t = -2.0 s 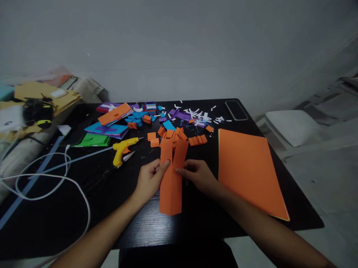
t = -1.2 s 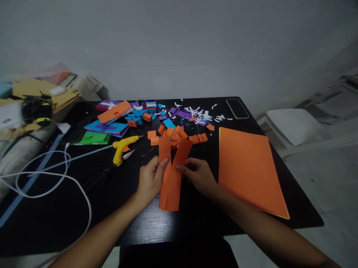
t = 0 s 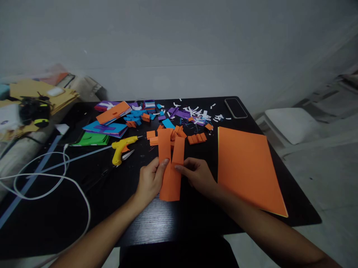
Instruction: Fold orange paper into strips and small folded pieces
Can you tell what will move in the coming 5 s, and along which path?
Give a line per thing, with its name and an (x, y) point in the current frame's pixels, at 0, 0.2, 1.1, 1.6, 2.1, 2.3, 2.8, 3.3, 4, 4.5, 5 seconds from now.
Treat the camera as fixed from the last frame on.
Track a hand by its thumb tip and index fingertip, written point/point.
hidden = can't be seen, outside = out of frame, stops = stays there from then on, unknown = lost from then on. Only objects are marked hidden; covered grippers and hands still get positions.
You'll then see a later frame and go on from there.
orange paper strip: (166, 165) (165, 165) (165, 160) (165, 162) (165, 160) (164, 159) (166, 158) (163, 156) (161, 154) (160, 154) (157, 153)
orange paper strip: (177, 167) (177, 168) (176, 167) (177, 167) (176, 167) (175, 166) (176, 165) (175, 163) (176, 162) (176, 162) (179, 160)
left hand: (166, 160)/(166, 172) (166, 161)/(166, 171) (164, 158)/(162, 171) (164, 159)/(160, 172) (162, 158)/(160, 171) (162, 158)/(159, 171) (164, 159)/(161, 173) (161, 158)/(162, 168) (161, 158)/(160, 168) (161, 157)/(159, 168) (158, 155)/(154, 166)
right hand: (174, 166)/(181, 171) (174, 165)/(181, 172) (173, 167)/(180, 174) (174, 166)/(181, 173) (175, 165)/(182, 173) (171, 170)/(176, 175) (171, 170)/(177, 175) (170, 173)/(175, 178) (171, 170)/(179, 176) (171, 170)/(180, 176) (174, 167)/(179, 172)

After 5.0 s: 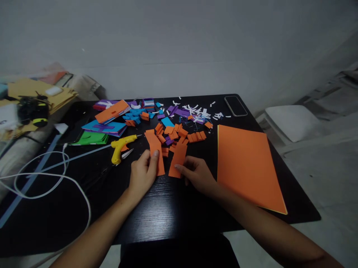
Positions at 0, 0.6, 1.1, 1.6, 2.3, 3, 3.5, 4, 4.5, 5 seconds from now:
orange paper strip: (178, 159) (162, 168) (170, 183) (171, 181) (169, 189) (162, 182) (162, 185) (162, 187) stops
left hand: (157, 154)/(154, 164) (166, 156)/(161, 164) (182, 177)/(175, 176) unknown
right hand: (174, 165)/(179, 171) (165, 195)/(172, 192) (180, 156)/(183, 160) (179, 158)/(181, 160) (176, 164)/(178, 165) (177, 162)/(180, 165) (176, 163)/(178, 165) (176, 163)/(179, 166) (177, 161)/(180, 166) (174, 166)/(179, 166)

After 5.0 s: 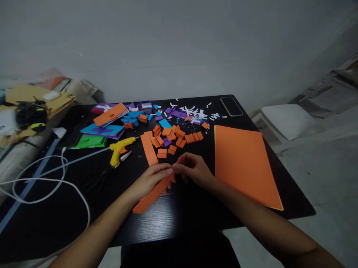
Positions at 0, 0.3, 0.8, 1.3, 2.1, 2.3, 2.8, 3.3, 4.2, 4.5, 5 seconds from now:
orange paper strip: (158, 188) (158, 186) (159, 184) (159, 185) (162, 182) (164, 175) (165, 176) (165, 177) (166, 168) (165, 168) (162, 173)
left hand: (174, 169)/(176, 174) (173, 166)/(175, 176) (171, 161)/(175, 174) (173, 167)/(175, 176) (175, 173)/(174, 177) (174, 170)/(175, 175) (176, 173)/(176, 176) (176, 174)/(174, 177) (169, 172)/(169, 178) (169, 168)/(169, 176) (170, 164)/(171, 173)
right hand: (172, 167)/(177, 167) (173, 165)/(178, 166) (175, 164)/(178, 165) (177, 163)/(178, 164) (180, 153)/(182, 159) (181, 151)/(184, 158) stops

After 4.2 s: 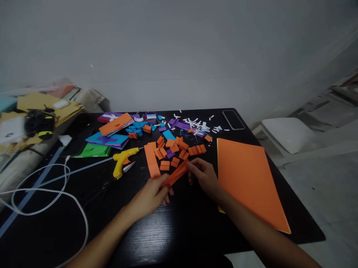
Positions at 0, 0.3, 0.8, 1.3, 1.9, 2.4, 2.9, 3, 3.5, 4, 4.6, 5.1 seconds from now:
orange paper strip: (169, 181) (168, 182) (165, 187) (165, 185) (158, 207) (158, 211) (156, 208) (157, 206) (156, 205) (155, 204) (153, 217) (153, 219)
left hand: (171, 185)/(172, 192) (172, 182)/(171, 190) (174, 178)/(173, 187) (177, 187)/(171, 189) (179, 183)/(178, 187) (178, 181)/(177, 188) (177, 180)/(175, 187) (177, 180)/(175, 188) (176, 181)/(173, 188) (176, 183)/(171, 189) (176, 187)/(173, 191) (175, 188)/(173, 191)
right hand: (186, 162)/(188, 168) (186, 162)/(189, 168) (185, 163)/(188, 169) (184, 165)/(186, 170) (176, 179)/(178, 181) (176, 180)/(178, 184) (177, 181)/(177, 179) (177, 181)/(177, 179) (176, 183)/(176, 180) (176, 186)/(177, 182) (175, 189)/(176, 185) (176, 190)/(177, 186)

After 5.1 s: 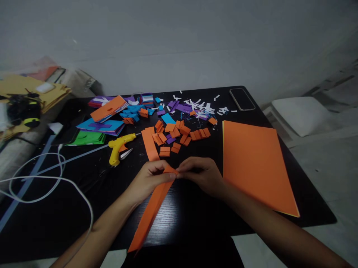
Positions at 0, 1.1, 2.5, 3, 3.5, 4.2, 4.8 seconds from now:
orange paper strip: (153, 207) (152, 208) (155, 201) (154, 200) (156, 201) (154, 202) (158, 204)
left hand: (176, 175)/(174, 177) (174, 171)/(171, 175) (177, 167)/(178, 172) stops
right hand: (177, 177)/(178, 173) (176, 177)/(176, 168) (177, 168)/(178, 169) (176, 168)/(178, 170) (177, 167)/(179, 170) (179, 165)/(178, 170) (175, 170)/(177, 172)

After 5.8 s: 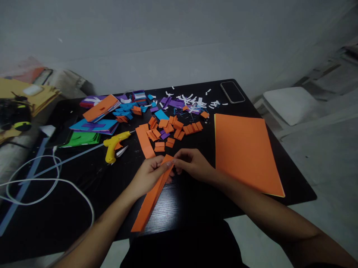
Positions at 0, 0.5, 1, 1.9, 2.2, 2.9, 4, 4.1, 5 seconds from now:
orange paper strip: (153, 193) (156, 186) (158, 186) (168, 163) (167, 164) (158, 150) (179, 195) (177, 194) (181, 195)
left hand: (175, 162)/(175, 169) (175, 163)/(173, 169) (176, 163)/(176, 170) (173, 165)/(169, 169) (176, 169)/(171, 173) (140, 140)/(139, 150) (171, 159)/(162, 172) (172, 161)/(163, 173) (174, 167)/(169, 177)
right hand: (170, 162)/(173, 164) (174, 155)/(177, 159) (170, 161)/(176, 165) (181, 142)/(184, 146) (179, 144)/(182, 147) (181, 165)/(183, 164) (167, 176)/(164, 174) (168, 169)/(167, 167) (170, 161)/(173, 164)

